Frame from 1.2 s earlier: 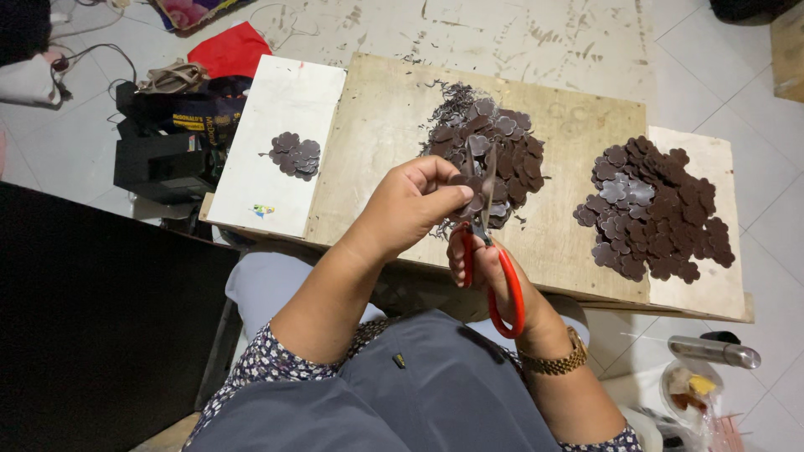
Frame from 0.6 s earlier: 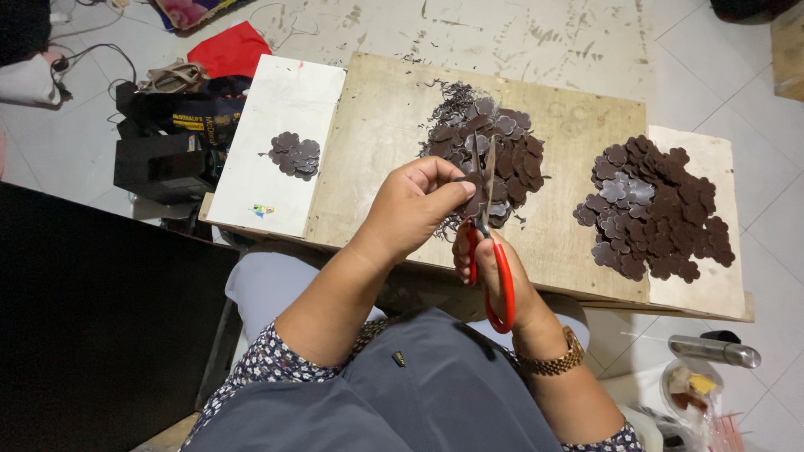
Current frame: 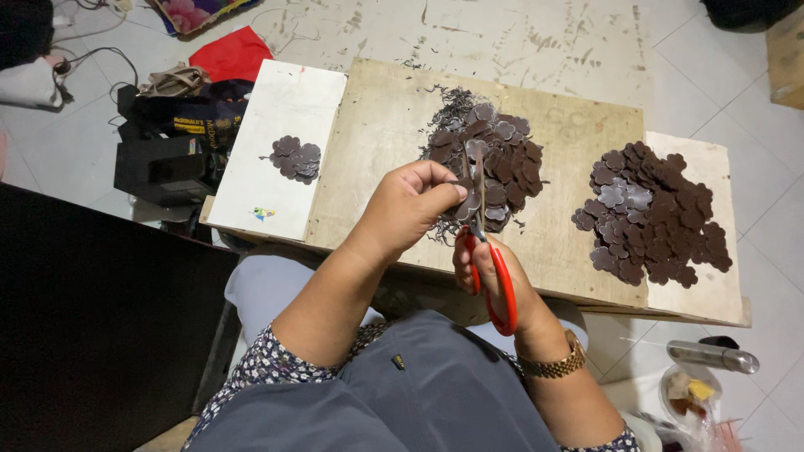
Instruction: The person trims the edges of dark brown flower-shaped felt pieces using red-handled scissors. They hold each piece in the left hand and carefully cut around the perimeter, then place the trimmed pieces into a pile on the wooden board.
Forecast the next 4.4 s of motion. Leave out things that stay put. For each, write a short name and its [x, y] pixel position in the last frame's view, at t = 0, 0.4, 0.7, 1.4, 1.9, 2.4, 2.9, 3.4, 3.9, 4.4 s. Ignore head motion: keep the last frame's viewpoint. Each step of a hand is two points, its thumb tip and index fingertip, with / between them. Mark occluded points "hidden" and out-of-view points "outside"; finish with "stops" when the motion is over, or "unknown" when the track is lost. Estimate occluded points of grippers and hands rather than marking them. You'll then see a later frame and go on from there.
dark brown flower-shaped felt piece: [465, 201] [459, 202] [451, 200] [446, 196] [442, 195] [436, 186] [436, 184] stops
left hand: [460, 190]/[459, 189] [456, 189]/[455, 190] [450, 184]/[451, 188] [449, 188]/[451, 189] [447, 190]/[449, 194] [445, 181]/[448, 182] [448, 184]/[450, 187] [447, 188]/[447, 182] stops
right hand: [483, 241]/[458, 258] [478, 246]/[463, 265] [473, 247]/[462, 268] [473, 246]/[460, 272] [470, 246]/[460, 273] [464, 247]/[462, 275] [471, 244]/[460, 274] [469, 244]/[462, 274] [470, 246]/[455, 270] [467, 244]/[456, 270]

